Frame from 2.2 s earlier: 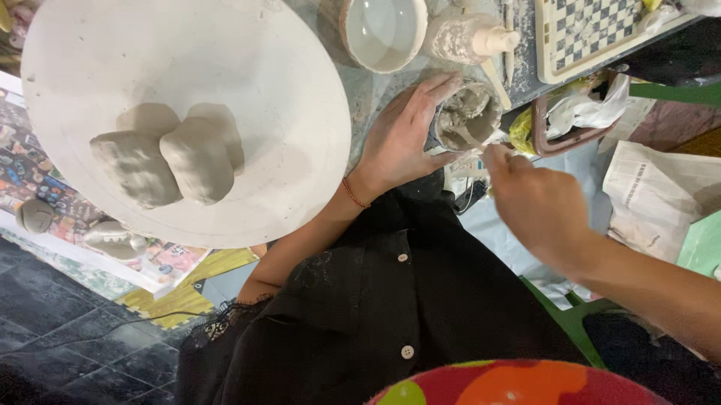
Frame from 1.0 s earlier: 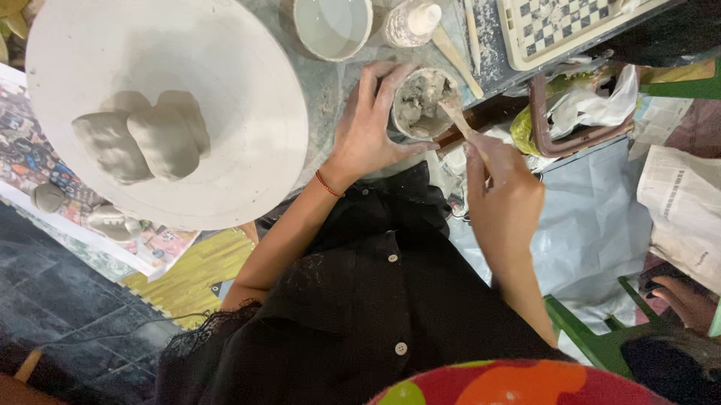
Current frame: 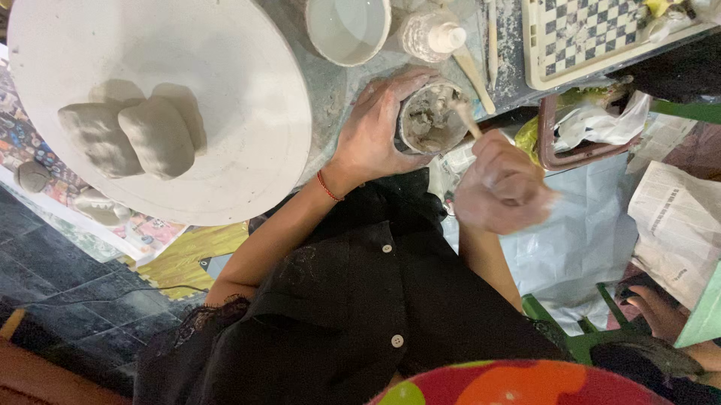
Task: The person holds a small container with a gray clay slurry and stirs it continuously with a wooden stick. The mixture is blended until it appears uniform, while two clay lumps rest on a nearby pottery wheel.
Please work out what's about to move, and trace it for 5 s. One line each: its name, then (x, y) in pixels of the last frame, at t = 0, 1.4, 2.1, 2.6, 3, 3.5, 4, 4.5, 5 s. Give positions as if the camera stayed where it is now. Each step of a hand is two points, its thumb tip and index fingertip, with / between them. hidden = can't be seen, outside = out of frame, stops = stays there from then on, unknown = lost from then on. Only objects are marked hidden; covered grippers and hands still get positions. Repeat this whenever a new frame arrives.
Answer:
wooden stirring stick: (469, 121) (439, 129) (429, 153) (444, 132) (446, 141) (433, 147) (445, 137) (444, 128) (442, 140)
right hand: (540, 199)/(495, 196) (502, 164)/(464, 169) (454, 220)/(452, 219) (520, 175)/(477, 186) (524, 180)/(481, 195) (496, 220)/(467, 219) (531, 201)/(480, 209) (520, 167)/(479, 187) (501, 182)/(469, 193)

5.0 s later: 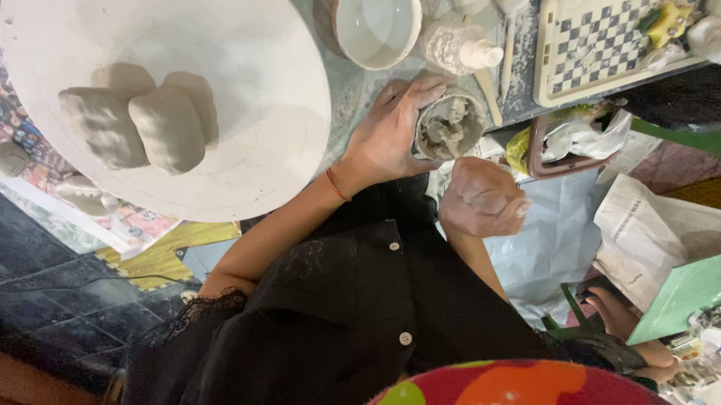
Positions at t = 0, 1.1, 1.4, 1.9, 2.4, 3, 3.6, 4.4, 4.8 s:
small container of gray clay slurry: (449, 126) (453, 125) (452, 127) (454, 125) (452, 125) (454, 125) (455, 126) (440, 132) (429, 133)
wooden stirring stick: (453, 147) (466, 149) (460, 147) (459, 153) (461, 151) (455, 146) (473, 147) (448, 115) (447, 133)
right hand: (510, 191)/(474, 198) (565, 218)/(507, 218) (534, 192)/(489, 202) (551, 215)/(499, 212) (549, 208)/(499, 219) (572, 197)/(516, 203) (537, 215)/(492, 215) (481, 135)/(492, 152) (449, 160)/(471, 163)

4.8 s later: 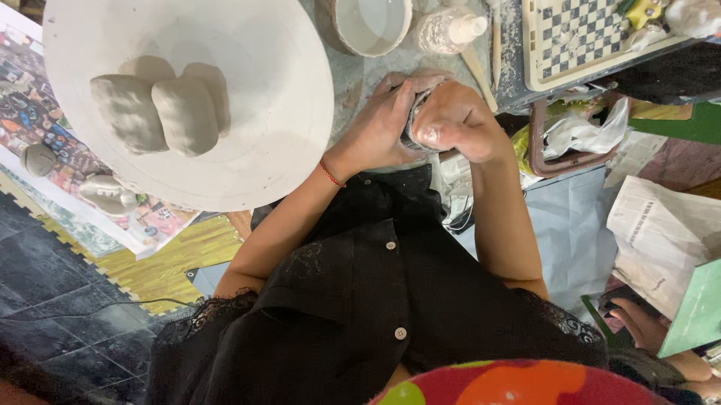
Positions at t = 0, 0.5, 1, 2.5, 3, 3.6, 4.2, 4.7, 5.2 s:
small container of gray clay slurry: (419, 119) (441, 118) (438, 118) (438, 122) stops
wooden stirring stick: (432, 111) (433, 132) (445, 143) (443, 138) (448, 160) (427, 136) (464, 141) (461, 106) (460, 141)
left hand: (426, 153)/(433, 74) (435, 155)/(435, 78) (434, 156)/(429, 78) (440, 151)/(420, 95) (439, 156)/(427, 82) (438, 157)/(418, 79) (441, 159)/(420, 82) (442, 154)/(423, 86) (440, 159)/(426, 87)
right hand: (434, 133)/(458, 139) (517, 133)/(483, 168) (555, 134)/(520, 162) (435, 175)/(429, 193) (492, 201)/(470, 218) (481, 171)/(446, 190) (542, 210)/(482, 217) (569, 92)/(535, 130) (534, 180)/(508, 202)

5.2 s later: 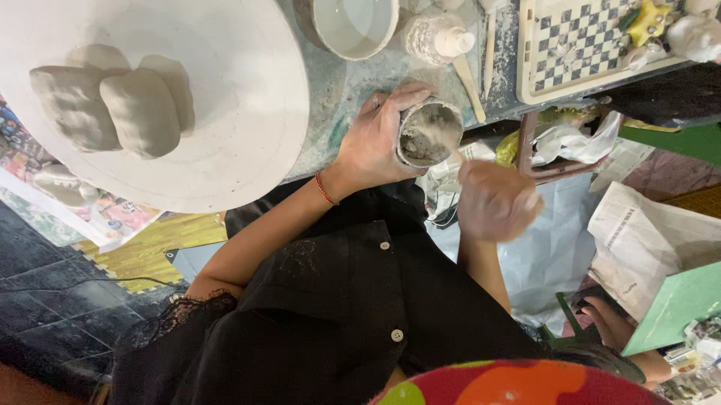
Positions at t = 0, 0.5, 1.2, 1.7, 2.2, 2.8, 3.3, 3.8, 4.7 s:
wooden stirring stick: (453, 150) (444, 145) (456, 139) (449, 121) (427, 133) (437, 145) (431, 137) (454, 138) (426, 134)
right hand: (525, 194)/(497, 212) (517, 201)/(481, 216) (513, 207)/(477, 210) (501, 168)/(474, 183) (480, 181)/(458, 188) (446, 222)/(442, 213) (455, 183)/(442, 183) (557, 180)/(504, 200) (430, 175)/(422, 171)

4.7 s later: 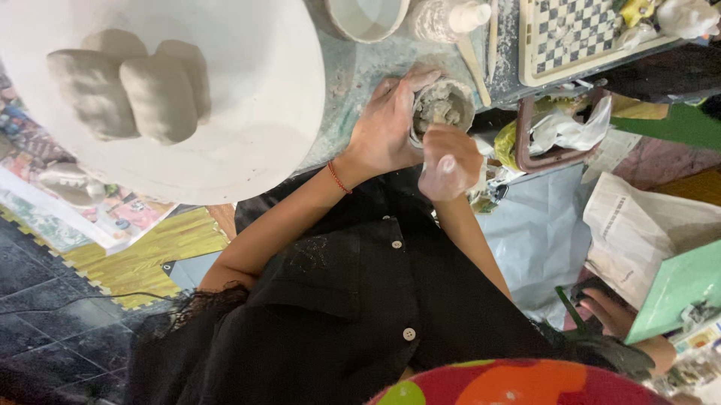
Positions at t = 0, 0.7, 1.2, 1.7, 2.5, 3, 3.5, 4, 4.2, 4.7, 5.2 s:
wooden stirring stick: (437, 118) (448, 122) (446, 118) (441, 120) (449, 120) (461, 122) (483, 127) (505, 142) (532, 142) (466, 122) (479, 135)
left hand: (434, 154)/(430, 76) (445, 148)/(431, 69) (446, 147)/(433, 71) (448, 148)/(434, 73) (450, 143)/(438, 70) (444, 149)/(443, 63) (440, 156)/(449, 72) (438, 156)/(444, 70) (439, 156)/(438, 64) (443, 150)/(440, 67) (437, 152)/(440, 68)
right hand: (443, 157)/(433, 156) (513, 180)/(465, 187) (484, 153)/(458, 166) (508, 156)/(473, 178) (546, 133)/(504, 157) (477, 135)/(488, 139) (510, 136)/(512, 158) (536, 155)/(534, 179) (548, 152)/(537, 171) (476, 139)/(474, 138) (488, 151)/(486, 146)

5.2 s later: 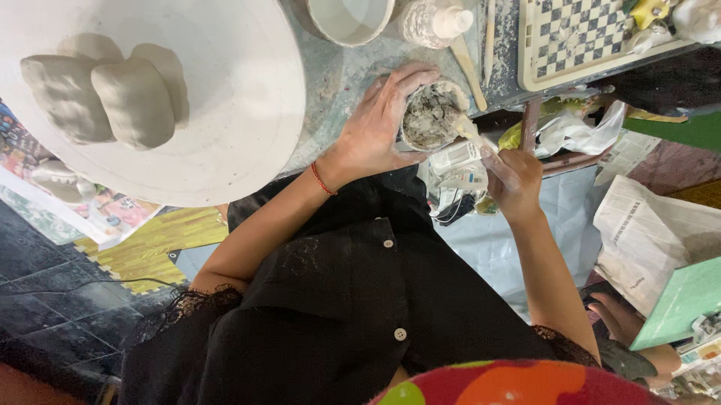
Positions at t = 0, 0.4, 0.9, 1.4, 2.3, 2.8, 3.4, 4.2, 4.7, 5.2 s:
wooden stirring stick: (475, 139) (479, 147) (457, 132) (481, 144) (471, 143) (476, 153) (465, 152) (457, 139) (482, 150) (465, 125)
right hand: (485, 155)/(482, 152) (500, 170)/(491, 162) (473, 149)/(472, 144) (495, 164)/(490, 160) (480, 155)/(474, 152) (483, 161)/(485, 159) (473, 161)/(470, 161) (468, 152)/(465, 154) (484, 171)/(485, 160) (470, 144)/(477, 136)

